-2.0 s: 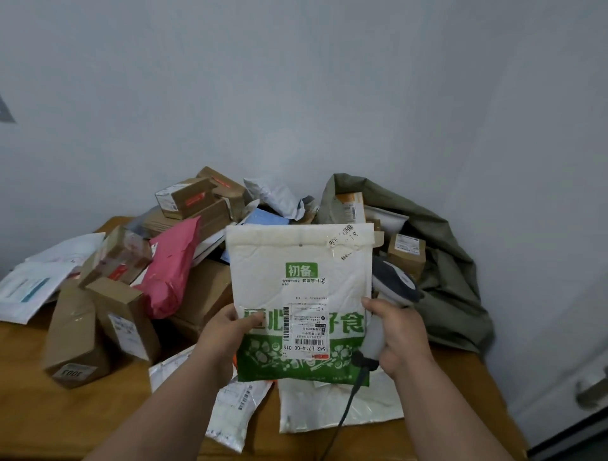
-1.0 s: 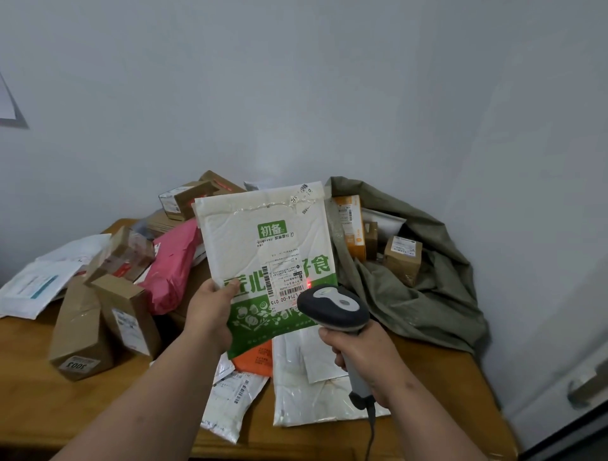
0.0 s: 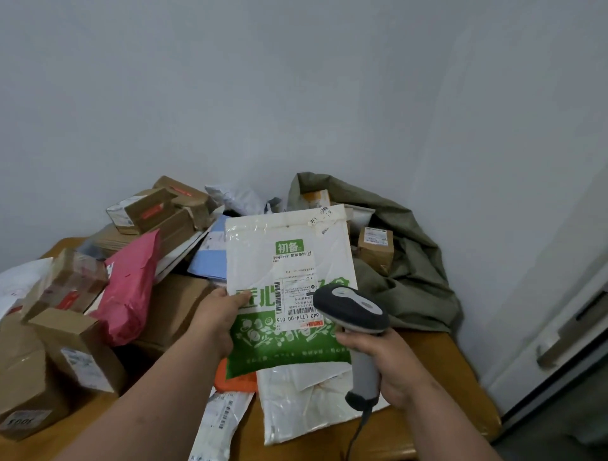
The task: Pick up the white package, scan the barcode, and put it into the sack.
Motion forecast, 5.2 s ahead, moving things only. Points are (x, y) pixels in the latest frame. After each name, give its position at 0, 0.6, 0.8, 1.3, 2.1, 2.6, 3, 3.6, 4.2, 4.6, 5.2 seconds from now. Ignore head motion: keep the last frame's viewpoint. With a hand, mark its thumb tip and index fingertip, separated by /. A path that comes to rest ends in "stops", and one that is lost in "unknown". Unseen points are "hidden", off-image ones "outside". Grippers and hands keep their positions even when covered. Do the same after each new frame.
green and white printed mailer: (290, 288) (389, 234) (378, 229) (362, 214) (367, 229) stops
handheld barcode scanner: (356, 326) (427, 247) (411, 234) (368, 233) (361, 245) (262, 341) (236, 363) (221, 364) (256, 333) (301, 326) (327, 329)
small white plastic pouch: (190, 370) (190, 370) (190, 370) (190, 370) (190, 370) (174, 393) (170, 399) (190, 382) (220, 356) (230, 335) (255, 317)
olive green woven sack: (389, 257) (389, 257) (389, 257) (382, 243) (364, 262) stops
left hand: (253, 295)/(250, 292) (335, 247)/(325, 236) (321, 236)/(307, 223) (323, 213)/(309, 204) (262, 253)/(258, 252) (157, 385)/(141, 387) (154, 424)/(138, 425) (164, 405)/(165, 397) (186, 364)/(182, 364) (213, 356)/(209, 347) (247, 339)/(239, 331)
right hand: (328, 342)/(332, 321) (410, 250)/(414, 247) (398, 237)/(402, 239) (358, 236)/(360, 238) (345, 249)/(349, 259) (243, 351)/(249, 355) (213, 370)/(224, 365) (199, 371)/(208, 370) (234, 339)/(237, 336) (279, 331)/(283, 329) (306, 339)/(308, 348)

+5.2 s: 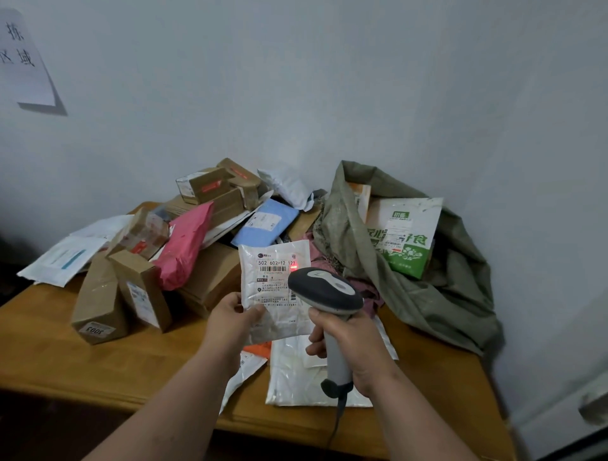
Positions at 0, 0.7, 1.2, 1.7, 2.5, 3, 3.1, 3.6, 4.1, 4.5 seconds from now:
handheld barcode scanner: (329, 307) (338, 308) (350, 298) (441, 237) (391, 249) (379, 326) (379, 325) (362, 315) (343, 317) (343, 300)
small white plastic pouch: (276, 290) (286, 290) (318, 273) (418, 228) (390, 236) stops
white bubble mailer marked 2004: (318, 354) (318, 354) (318, 354) (318, 354) (318, 354) (329, 344) (326, 341) (302, 342) (283, 349) (284, 343)
left hand: (262, 303)/(256, 295) (271, 302)/(267, 293) (297, 278)/(299, 271) (337, 246)/(336, 239) (303, 303)/(293, 302) (314, 333)/(312, 328) (310, 326)/(307, 318) (278, 336)/(283, 310) (244, 296)/(266, 302) (236, 328)/(237, 316)
right hand: (308, 311)/(308, 320) (317, 310)/(319, 317) (330, 297)/(338, 292) (423, 235)/(427, 235) (377, 252)/(380, 255) (363, 327)/(370, 325) (364, 326)/(371, 323) (345, 317)/(356, 314) (322, 320)/(324, 318) (322, 305)/(332, 295)

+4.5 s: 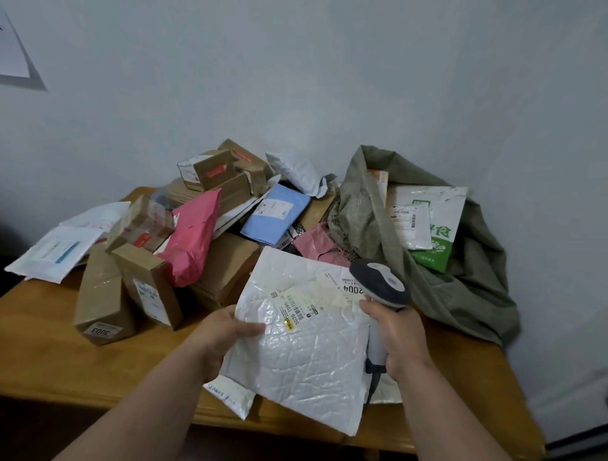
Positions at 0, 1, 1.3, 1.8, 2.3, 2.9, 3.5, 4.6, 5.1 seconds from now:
handheld barcode scanner: (379, 298) (373, 291) (355, 294) (356, 297) (354, 298) (423, 300) (530, 211) (444, 241) (395, 256)
white bubble mailer marked 2004: (304, 337) (282, 260) (288, 256) (289, 256) (292, 256) (342, 287) (469, 216) (443, 229) (443, 229)
left hand: (267, 331)/(264, 317) (254, 277)/(253, 261) (262, 274)/(260, 256) (264, 273)/(260, 258) (265, 274)/(261, 258) (308, 278)/(316, 259) (421, 194)/(421, 184) (347, 204)/(349, 193) (293, 244)/(289, 234)
right hand: (357, 304)/(366, 293) (349, 300)/(351, 290) (334, 304)/(336, 292) (333, 307)/(338, 296) (334, 308)/(336, 296) (399, 311)/(395, 300) (503, 215)/(521, 207) (428, 242)/(432, 248) (378, 262)/(378, 267)

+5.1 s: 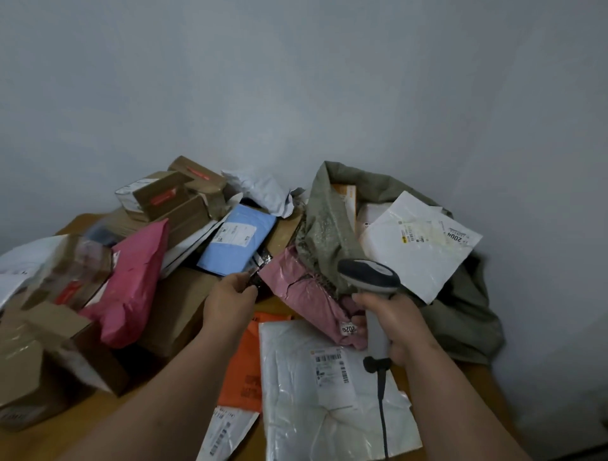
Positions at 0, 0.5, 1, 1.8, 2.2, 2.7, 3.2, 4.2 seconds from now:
handheld barcode scanner: (371, 291) (377, 340) (373, 375) (348, 397) (328, 406) (328, 412) (328, 414) (442, 348)
large white plastic mailer marked 2002: (328, 394) (321, 401) (307, 410) (277, 403) (269, 377) (266, 375) (263, 377) (350, 313)
left hand: (253, 284)/(249, 270) (278, 373)/(261, 368) (286, 381)/(275, 386) (243, 391)/(242, 381) (214, 390)/(213, 374) (203, 393)/(203, 378) (200, 392)/(199, 377) (302, 295)/(309, 282)
right hand: (352, 300)/(353, 304) (363, 350)/(366, 347) (366, 391)/(371, 385) (334, 414)/(333, 404) (309, 427)/(310, 417) (306, 432)/(309, 426) (307, 433)/(310, 428) (413, 356)/(408, 340)

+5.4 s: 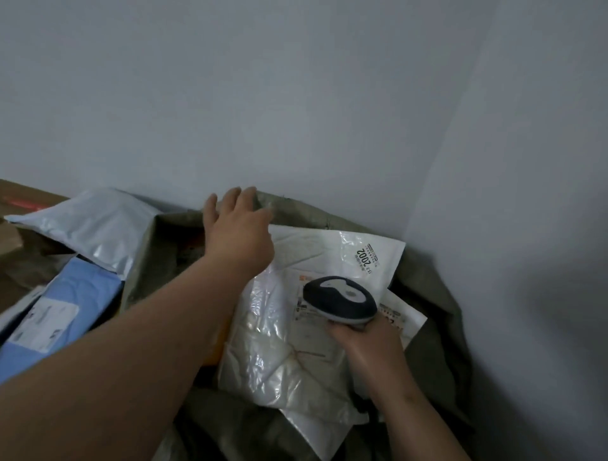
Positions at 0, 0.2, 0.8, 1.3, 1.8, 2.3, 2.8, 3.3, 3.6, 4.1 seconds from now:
handheld barcode scanner: (340, 306) (327, 300) (294, 318) (329, 292) (318, 303) (227, 426) outside outside outside outside
large white plastic mailer marked 2002: (299, 318) (297, 314) (289, 303) (291, 303) (290, 306) (312, 306) stops
olive green woven sack: (304, 333) (302, 331) (302, 312) (302, 295) (307, 311) stops
left hand: (264, 232)/(271, 214) (253, 240)/(260, 229) unknown
right hand: (322, 317)/(329, 308) (315, 316)/(325, 295) (290, 337)/(297, 305) (312, 301)/(340, 287) (307, 324)/(313, 325) (202, 447)/(214, 448) outside outside outside outside

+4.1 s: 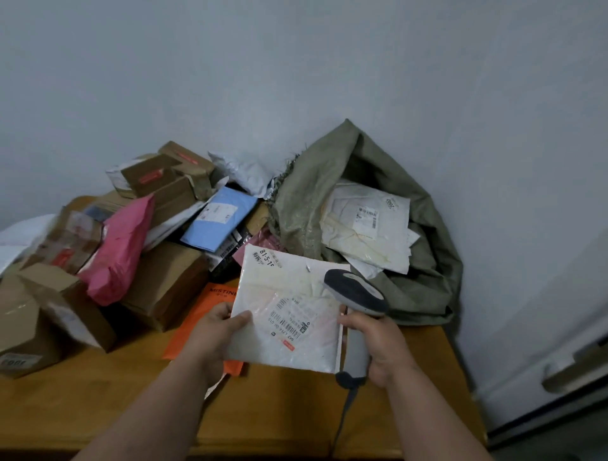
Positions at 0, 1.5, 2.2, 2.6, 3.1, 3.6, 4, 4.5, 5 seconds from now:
handheld barcode scanner: (356, 306) (299, 304) (339, 291) (385, 285) (426, 254) (397, 201) (379, 211) (417, 228) (426, 259)
square white bubble mailer marked 81-5: (290, 310) (241, 255) (265, 260) (321, 275) (379, 249) (361, 209) (353, 216) (362, 226) (357, 232)
left hand: (249, 313)/(250, 309) (208, 284)/(205, 274) (236, 283)/(235, 275) (295, 276)/(298, 269) (344, 239)/(343, 220) (354, 204)/(350, 177) (350, 224)/(347, 212) (372, 223)/(369, 209) (385, 252)/(386, 234)
right hand: (335, 320)/(337, 313) (276, 317)/(278, 315) (316, 303)/(315, 295) (361, 291)/(365, 282) (406, 251)/(416, 249) (384, 201)/(385, 201) (367, 210)/(366, 212) (403, 230)/(404, 233) (412, 259)/(412, 270)

